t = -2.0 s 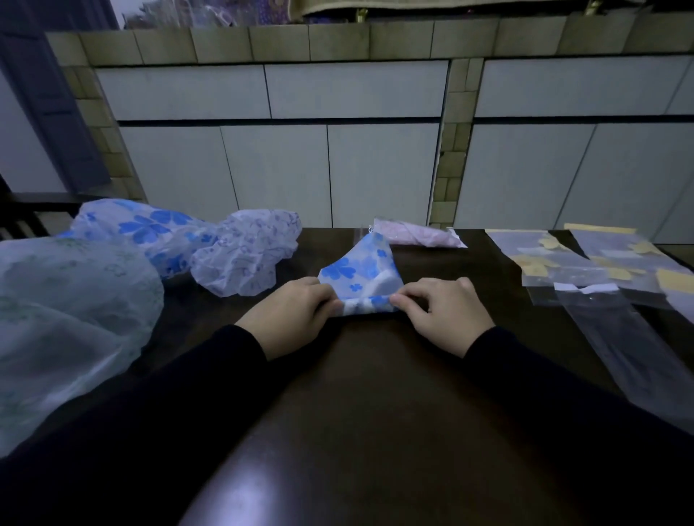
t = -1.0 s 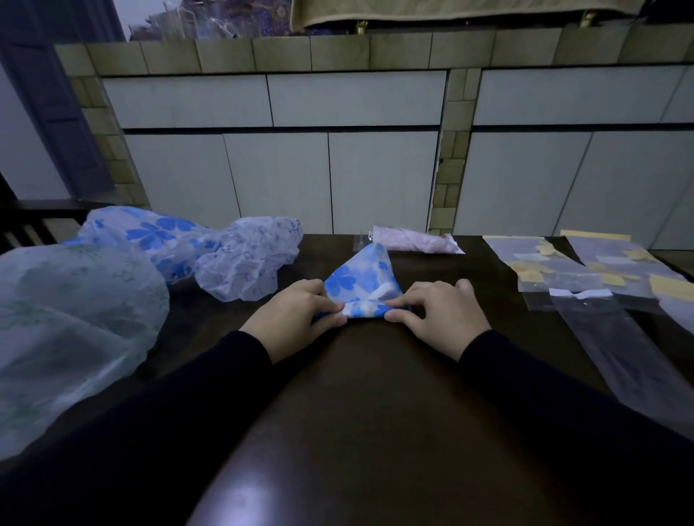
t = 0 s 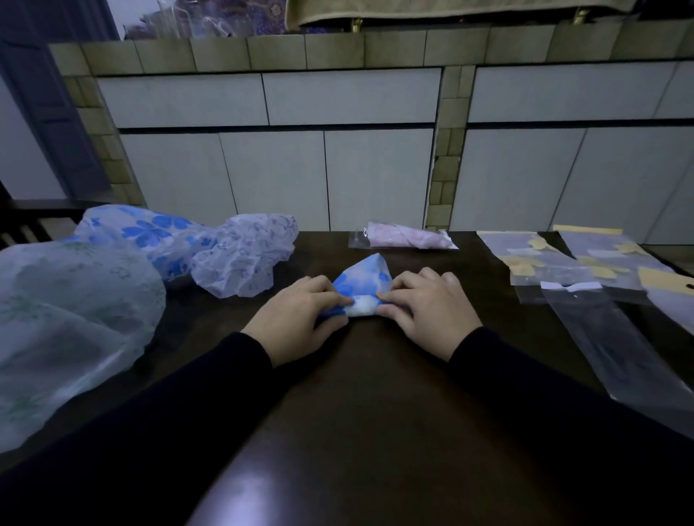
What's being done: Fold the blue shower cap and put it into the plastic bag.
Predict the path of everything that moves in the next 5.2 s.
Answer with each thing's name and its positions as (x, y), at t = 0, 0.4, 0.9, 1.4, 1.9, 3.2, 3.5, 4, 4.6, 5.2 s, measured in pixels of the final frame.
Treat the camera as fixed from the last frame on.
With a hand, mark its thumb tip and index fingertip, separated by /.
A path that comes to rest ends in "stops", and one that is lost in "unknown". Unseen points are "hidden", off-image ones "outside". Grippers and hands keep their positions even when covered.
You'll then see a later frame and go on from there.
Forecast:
blue floral shower cap: (362, 290) (364, 289) (367, 303) (370, 301) (373, 299) (368, 300) (370, 303) (378, 309) (465, 298) (418, 275)
clear plastic bag with white header: (607, 343) (607, 343) (607, 343) (607, 343) (607, 343) (607, 343) (607, 343) (607, 343) (581, 312) (479, 257)
left hand: (345, 315)/(352, 299) (341, 309)/(348, 296) (334, 298)/(344, 297) (338, 312)/(360, 302) (356, 312)/(359, 298) (365, 307)/(367, 287) (365, 304)/(365, 297) (373, 317)/(374, 303) (459, 306)/(455, 288) (410, 290)/(405, 272)
right hand: (377, 304)/(374, 291) (382, 300)/(377, 286) (393, 292)/(390, 303) (389, 286)/(378, 288) (380, 301)/(376, 285) (376, 289)/(377, 287) (376, 295)/(376, 293) (382, 311)/(378, 297) (560, 331)/(577, 327) (497, 268)/(488, 269)

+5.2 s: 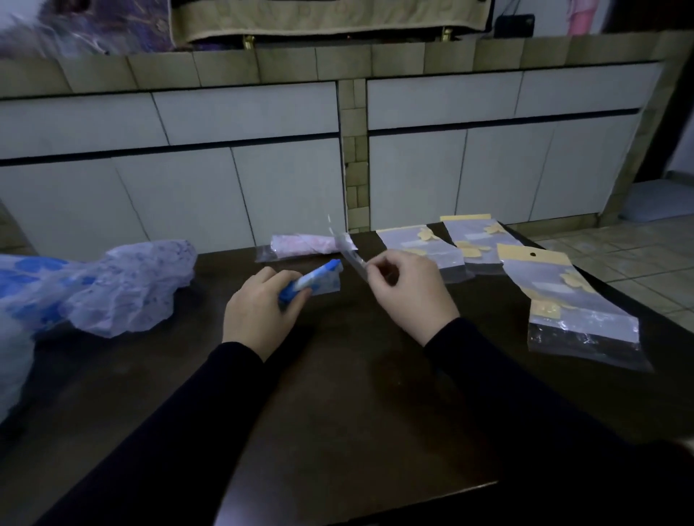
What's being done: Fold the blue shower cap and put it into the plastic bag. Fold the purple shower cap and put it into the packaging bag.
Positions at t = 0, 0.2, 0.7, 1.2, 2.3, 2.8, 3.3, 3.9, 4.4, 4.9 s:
blue floral shower cap: (311, 280) (269, 275) (235, 294) (193, 311) (197, 338) (199, 342) (223, 332) (252, 321) (289, 278) (293, 266)
clear plastic bag with white header: (354, 256) (332, 285) (275, 339) (286, 325) (266, 325) (280, 325) (273, 321) (268, 319) (299, 276) (304, 265)
left hand: (305, 295)/(299, 280) (266, 294)/(259, 280) (246, 300)/(241, 291) (222, 313)/(222, 306) (236, 336)/(224, 327) (213, 329)/(210, 334) (204, 333)/(198, 329) (220, 330)/(226, 316) (220, 322)/(213, 303) (221, 322)/(216, 307)
right hand: (369, 264)/(364, 266) (340, 239)/(332, 243) (291, 341)/(273, 340) (258, 346)/(252, 334) (247, 331)/(236, 319) (250, 330)/(242, 313) (272, 321)/(269, 300) (279, 315)/(270, 295) (304, 272)/(303, 254) (308, 262)/(303, 248)

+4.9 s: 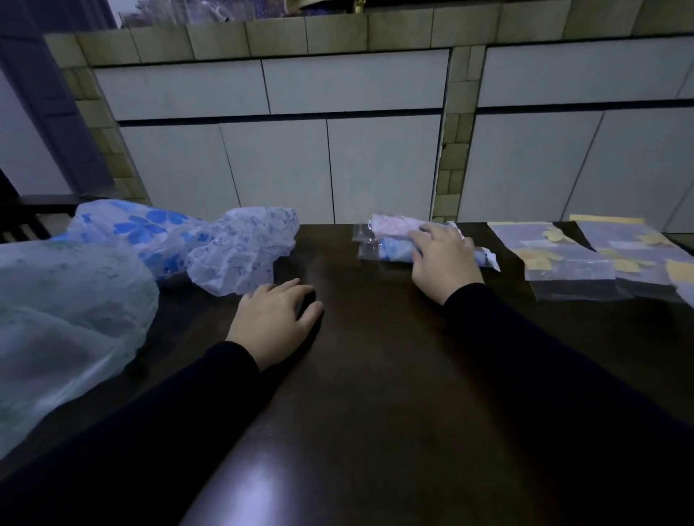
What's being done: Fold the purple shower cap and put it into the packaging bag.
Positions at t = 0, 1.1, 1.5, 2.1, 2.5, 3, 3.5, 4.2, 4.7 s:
blue floral shower cap: (408, 252) (434, 250) stops
purple patterned shower cap: (243, 249) (267, 238) (293, 281) (317, 283) (307, 299) (344, 292) (312, 290) (310, 303) (314, 314)
left hand: (322, 300)/(316, 282) (242, 221)/(234, 199) (254, 232)/(242, 220) (287, 239)/(286, 250) (284, 236)/(270, 238) (323, 267)/(312, 273) (254, 224)/(253, 249) (259, 223)/(227, 256) (290, 243)/(270, 258)
right hand: (416, 249)/(410, 232) (278, 218)/(284, 233) (337, 210)/(339, 218) (330, 238)/(328, 243) (341, 268)/(338, 234) (372, 218)/(372, 249) (370, 261)/(347, 216) (368, 230)/(362, 242) (348, 235)/(351, 247)

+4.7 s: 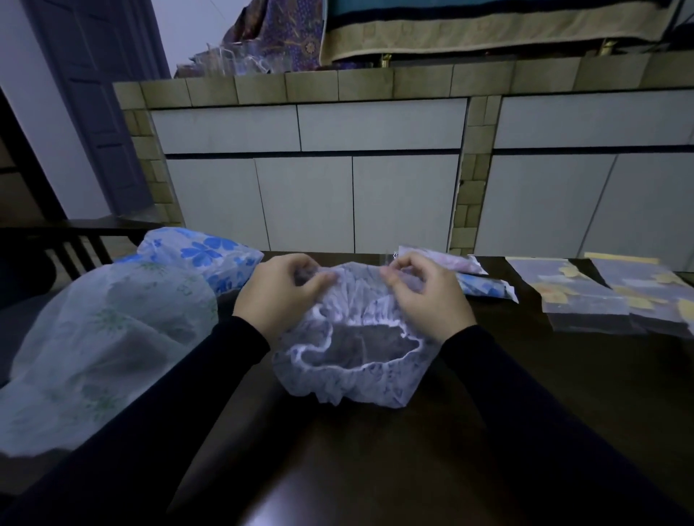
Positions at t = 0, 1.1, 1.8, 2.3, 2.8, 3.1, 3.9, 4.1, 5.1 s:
purple patterned shower cap: (354, 334) (379, 339) (361, 351) (358, 354) (370, 353) (372, 376) (368, 378) (356, 380) (382, 358)
left hand: (335, 271)/(316, 284) (333, 300)/(356, 275) (328, 277)/(319, 294) (315, 273)/(312, 282) (314, 295)/(305, 288) (347, 332)/(343, 298) (360, 324)/(331, 332) (354, 313)/(340, 296) (362, 397)/(355, 307)
right hand: (385, 266)/(387, 277) (392, 284)/(380, 265) (415, 279)/(405, 272) (424, 265)/(426, 283) (361, 334)/(387, 324) (372, 303)/(394, 310) (385, 323)/(393, 303) (360, 328)/(370, 312) (403, 422)/(392, 324)

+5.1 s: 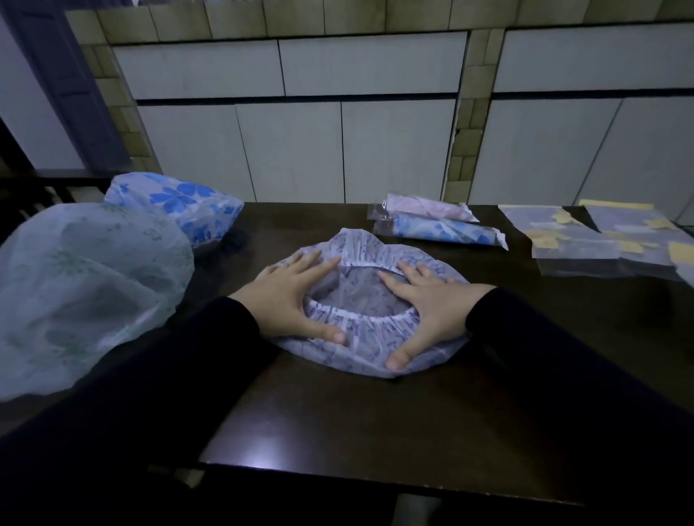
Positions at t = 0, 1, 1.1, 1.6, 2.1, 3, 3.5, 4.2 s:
purple patterned shower cap: (367, 304) (353, 304) (353, 304) (348, 301) (355, 300) (351, 293) (356, 263) (363, 277)
left hand: (344, 339)/(339, 254) (336, 276)/(302, 252) (338, 275)/(302, 251) (351, 294)/(320, 253) (362, 314)/(339, 261) (328, 323)/(321, 315) (311, 266)/(304, 277) (315, 255)/(302, 270)
right hand: (386, 364)/(378, 271) (369, 288)/(378, 256) (364, 288)/(376, 255) (350, 300)/(368, 264) (364, 291)/(367, 261) (399, 322)/(404, 324) (414, 277)/(426, 294) (412, 240)/(415, 256)

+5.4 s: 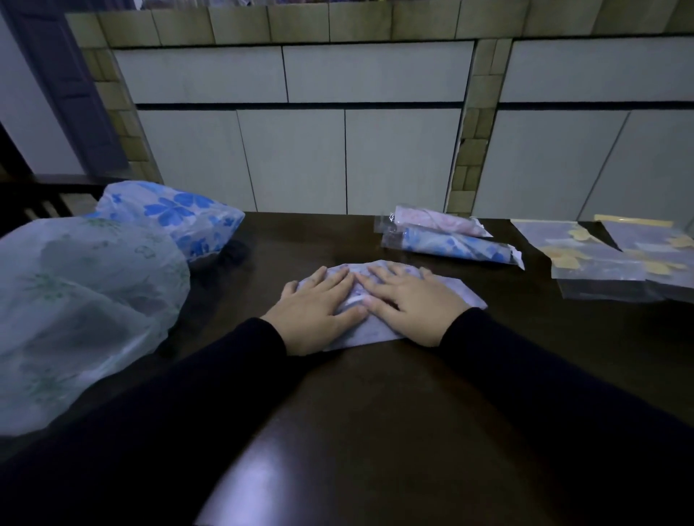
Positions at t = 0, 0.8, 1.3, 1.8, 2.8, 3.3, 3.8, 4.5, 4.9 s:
purple patterned shower cap: (365, 304) (331, 343) (316, 332) (325, 303) (328, 275) (334, 276) (335, 277) (334, 272) (332, 272)
left hand: (364, 305)/(356, 269) (336, 312)/(299, 293) (307, 302)/(302, 294) (326, 311)/(327, 282) (348, 340)/(339, 325) (337, 315)/(331, 320) (340, 319)/(337, 316) (328, 309)/(331, 311) (328, 301)/(327, 302)
right hand: (365, 297)/(356, 271) (345, 314)/(336, 266) (323, 322)/(334, 293) (347, 329)/(340, 312) (360, 319)/(362, 316) (358, 302)/(372, 307) (351, 324)/(362, 310) (363, 293)/(373, 305) (366, 286)/(376, 302)

